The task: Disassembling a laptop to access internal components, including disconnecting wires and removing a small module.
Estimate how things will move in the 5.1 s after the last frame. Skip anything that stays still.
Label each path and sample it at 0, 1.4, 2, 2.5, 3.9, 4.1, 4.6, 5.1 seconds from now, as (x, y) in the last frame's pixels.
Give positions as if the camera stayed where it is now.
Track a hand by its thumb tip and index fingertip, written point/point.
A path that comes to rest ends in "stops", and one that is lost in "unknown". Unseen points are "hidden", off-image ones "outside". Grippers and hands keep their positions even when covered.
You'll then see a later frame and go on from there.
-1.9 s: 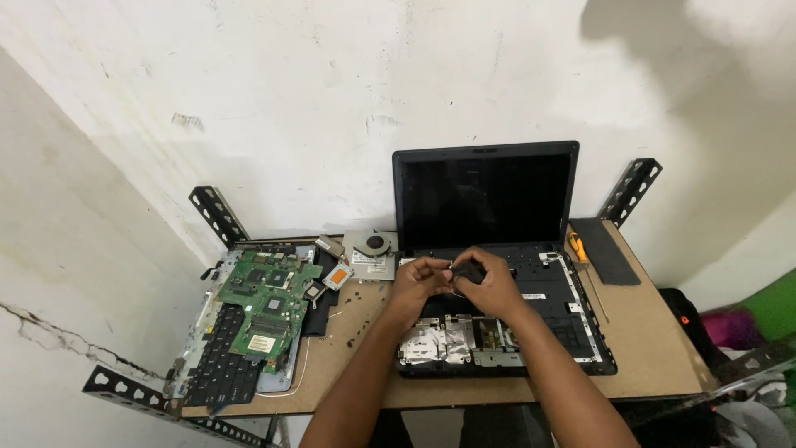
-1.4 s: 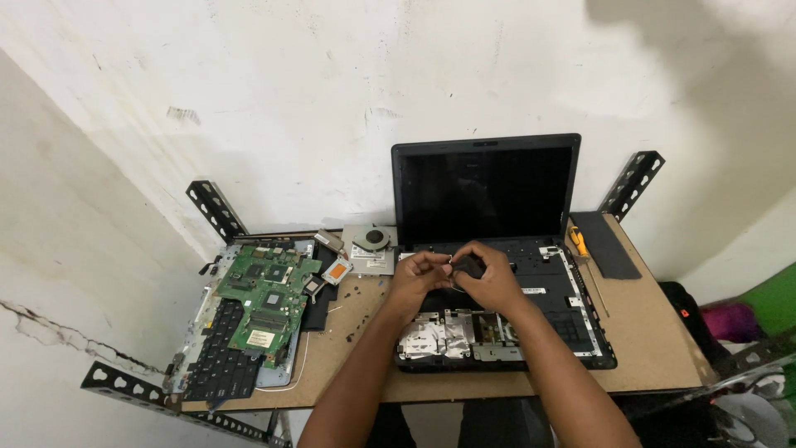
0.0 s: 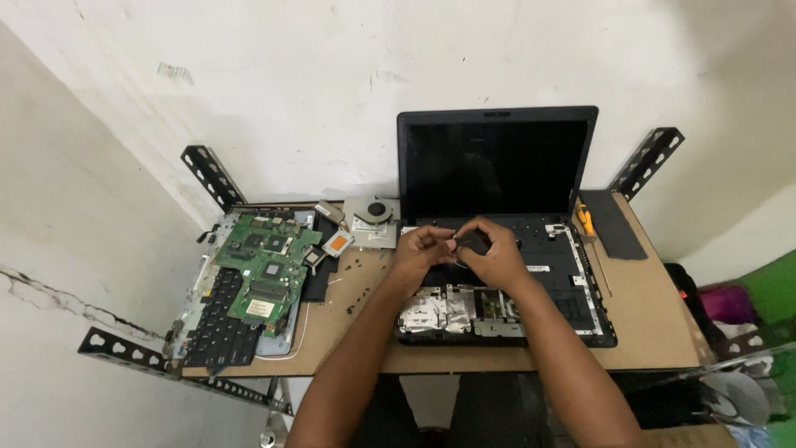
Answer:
small black module with wires: (473, 243) (473, 242) (473, 242) (474, 242) (474, 238) (473, 235) (472, 222) (465, 235)
left hand: (454, 244)/(453, 232) (455, 244)/(454, 233) (457, 243)/(454, 234) (457, 241)/(454, 233) (456, 240)/(454, 226) (456, 234)/(453, 220) (456, 220)/(455, 212) (450, 234)/(451, 226)
right hand: (464, 247)/(456, 235) (466, 248)/(456, 235) (463, 247)/(455, 236) (464, 248)/(456, 235) (465, 241)/(458, 229) (462, 237)/(457, 226) (461, 223)/(460, 215) (456, 236)/(454, 230)

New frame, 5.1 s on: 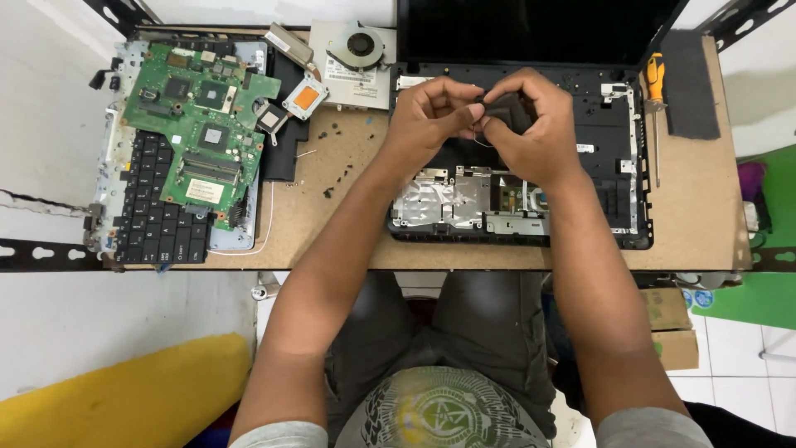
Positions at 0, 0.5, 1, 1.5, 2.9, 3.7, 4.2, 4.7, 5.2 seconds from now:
small black module with wires: (505, 113) (502, 128) stops
left hand: (482, 111)/(484, 97) (481, 127)/(479, 115) (480, 126)/(480, 109) stops
right hand: (490, 114)/(489, 103) (484, 130)/(485, 120) (492, 130)/(484, 116) (494, 128)/(485, 116) (494, 125)/(483, 118) (492, 128)/(481, 114) stops

